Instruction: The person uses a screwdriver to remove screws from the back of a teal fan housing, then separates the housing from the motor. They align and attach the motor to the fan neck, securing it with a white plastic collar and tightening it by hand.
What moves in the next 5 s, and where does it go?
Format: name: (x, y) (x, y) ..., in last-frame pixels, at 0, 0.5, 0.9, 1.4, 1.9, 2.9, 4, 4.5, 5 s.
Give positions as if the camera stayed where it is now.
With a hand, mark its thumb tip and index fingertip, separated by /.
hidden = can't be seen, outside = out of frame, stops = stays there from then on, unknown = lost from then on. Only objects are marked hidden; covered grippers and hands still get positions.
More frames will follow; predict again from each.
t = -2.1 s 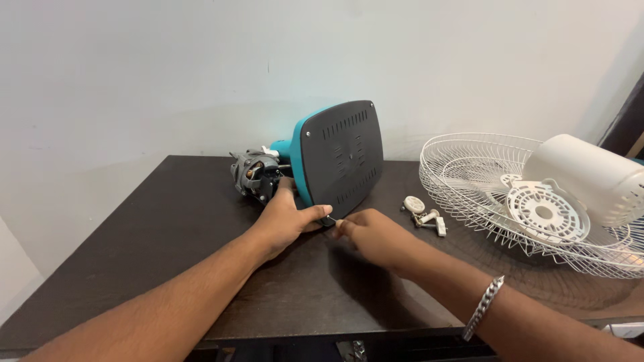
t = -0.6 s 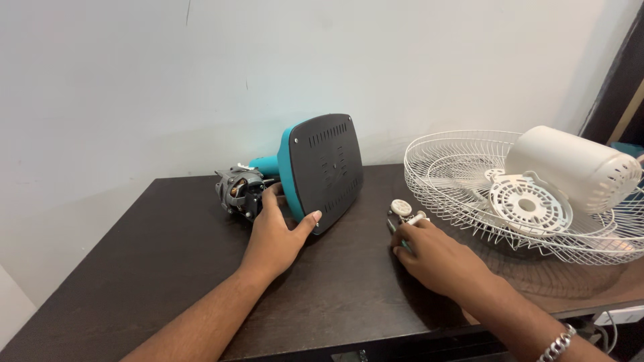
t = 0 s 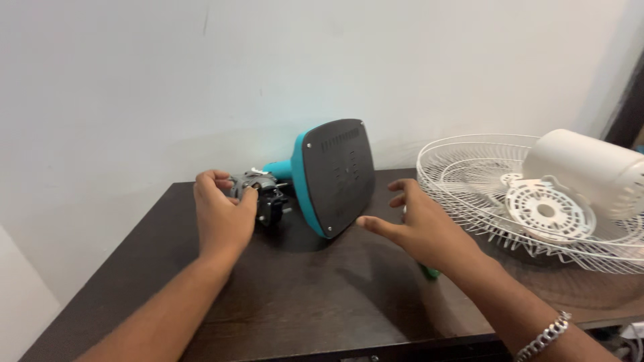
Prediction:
teal fan stand: (320, 176) (322, 169) (322, 171) (323, 162) (304, 166) (260, 172) (194, 180) (164, 195) (141, 209)
metal fan motor: (259, 196) (269, 197) (255, 204) (252, 229) (274, 259) (264, 267) (337, 227) (331, 203) (310, 210)
white plastic neck bracket: (258, 172) (260, 169) (258, 173) (235, 184) (231, 211) (224, 258) (275, 247) (284, 222) (284, 210)
left hand: (250, 192)/(225, 179) (291, 185)/(242, 168) (270, 197)/(236, 172) (263, 234)/(244, 195) (288, 268)/(275, 219) (254, 204)/(227, 214) (222, 267)/(267, 213) (254, 268)/(262, 216) (256, 265)/(262, 206)
right hand: (361, 223)/(398, 196) (302, 227)/(359, 170) (313, 232)/(352, 169) (334, 205)/(358, 164) (360, 200)/(357, 174) (249, 277)/(263, 233) (341, 272)/(313, 219) (341, 238)/(313, 194) (317, 231)/(266, 189)

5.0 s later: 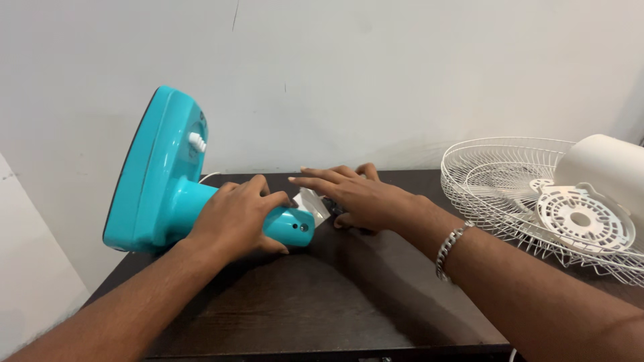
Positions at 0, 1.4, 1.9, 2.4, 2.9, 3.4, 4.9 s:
teal fan stand: (176, 196) (168, 195) (176, 197) (177, 197) (183, 193) (191, 187) (207, 190)
metal fan motor: (335, 207) (365, 194) stops
white plastic neck bracket: (312, 205) (323, 218) (332, 209) (331, 213) (331, 212) (329, 217) (338, 225)
left hand: (280, 258)/(287, 201) (289, 236)/(290, 185) (294, 243)/(297, 190) (298, 245)/(299, 194) (297, 240)/(299, 196) (297, 245)/(300, 200) (309, 255)/(317, 213)
right hand: (340, 228)/(292, 184) (327, 230)/(324, 192) (342, 218)/(340, 185) (326, 240)/(334, 186) (326, 238)/(336, 188) (331, 240)/(341, 193) (469, 251)/(476, 246)

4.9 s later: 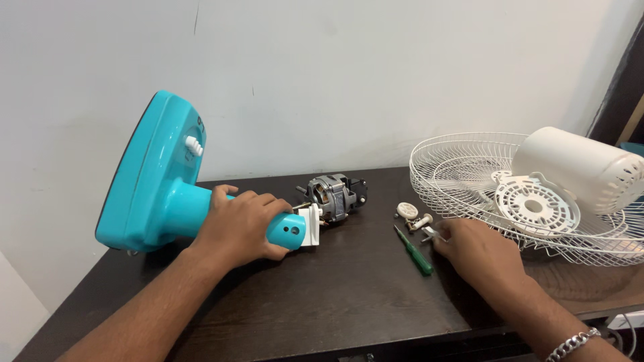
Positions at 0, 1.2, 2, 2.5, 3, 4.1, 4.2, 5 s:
white wing knob bolt: (433, 233) (435, 248) (440, 244) (432, 231) (375, 202) (281, 225) stops
right hand: (436, 242)/(443, 237) (437, 255)/(443, 252) (441, 255)/(448, 256) (431, 240)/(442, 244) (374, 220)/(374, 207) (285, 238)/(285, 214) (287, 241)/(279, 210) (306, 251)/(311, 196)

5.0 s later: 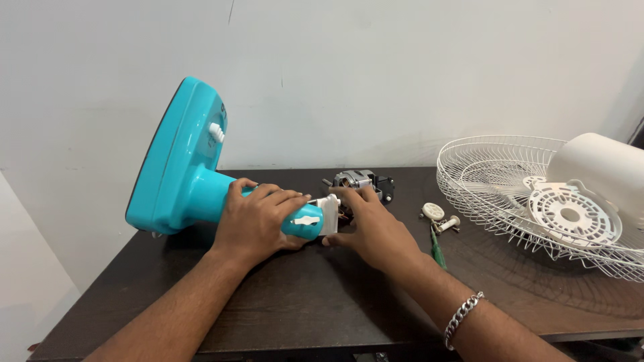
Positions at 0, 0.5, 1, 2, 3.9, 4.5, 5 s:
teal fan stand: (193, 184) (190, 185) (189, 186) (194, 183) (224, 175) stops
white wing knob bolt: (307, 220) (306, 219) (299, 203) stops
brass bolt: hidden hidden hidden (437, 241) (360, 211) stops
left hand: (301, 244)/(305, 199) (302, 243)/(308, 200) (296, 246)/(318, 194) (303, 250)/(302, 188) (373, 7)/outside (358, 217)/(358, 208) (358, 217)/(355, 207)
right hand: (327, 244)/(334, 190) (315, 238)/(315, 227) (444, 218)/(438, 209) (442, 243)/(446, 236) (370, 213)/(363, 216) (370, 207)/(369, 210) (375, 212)/(368, 205)

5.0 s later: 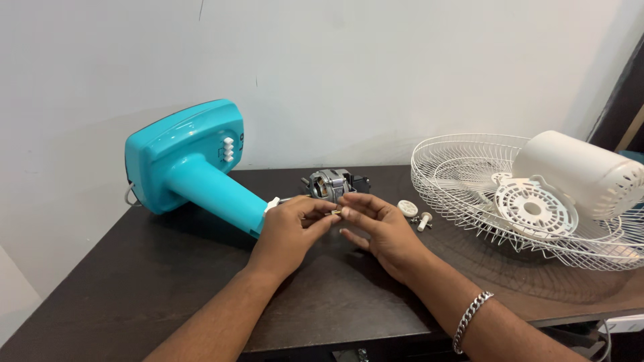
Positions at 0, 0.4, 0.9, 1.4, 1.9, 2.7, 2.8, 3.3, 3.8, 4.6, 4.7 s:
left hand: (334, 216)/(333, 206) (329, 214)/(330, 203) (330, 215)/(334, 207) (328, 213)/(329, 200) (328, 214)/(331, 199) (328, 213)/(332, 204) (329, 213)/(333, 204) (329, 208)/(330, 206) (334, 214)/(328, 213) (335, 209)/(325, 228) (336, 215)/(326, 219)
right hand: (352, 211)/(346, 204) (348, 211)/(342, 213) (352, 219)/(349, 213) (353, 211)/(344, 209) (347, 203)/(340, 214) stops

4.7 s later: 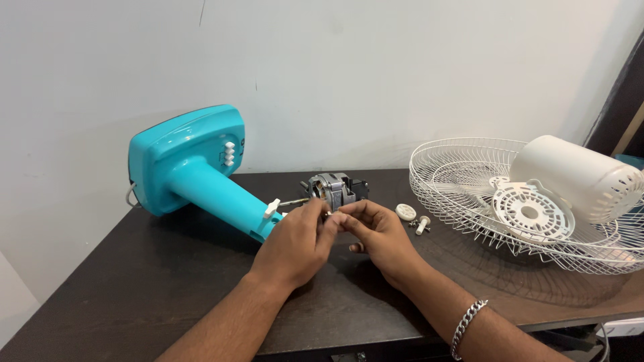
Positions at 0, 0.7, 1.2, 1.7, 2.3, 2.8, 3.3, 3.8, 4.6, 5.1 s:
brass bolt: (332, 214) (335, 213) (334, 215) (332, 215) (336, 212) (334, 215) (331, 218) (369, 203) (382, 189) (377, 194)
small metal nut: (328, 213) hidden hidden (327, 214) (330, 211) (329, 214) hidden hidden hidden (379, 224)
left hand: (334, 218)/(324, 222) (335, 215)/(321, 226) (338, 216)/(317, 233) (337, 217)/(321, 225) (335, 219)/(322, 217) (337, 217)/(319, 227) (326, 212)/(315, 229) (330, 216)/(332, 207) (321, 204)/(312, 177) (252, 258)/(271, 206)
right hand: (343, 218)/(338, 218) (345, 219)/(340, 218) (343, 220)/(339, 220) (343, 220)/(338, 219) (346, 216)/(343, 215) (345, 218)/(342, 217) (339, 225)/(331, 217) (351, 206)/(347, 216) (379, 211)/(390, 212) (380, 219)/(391, 210)

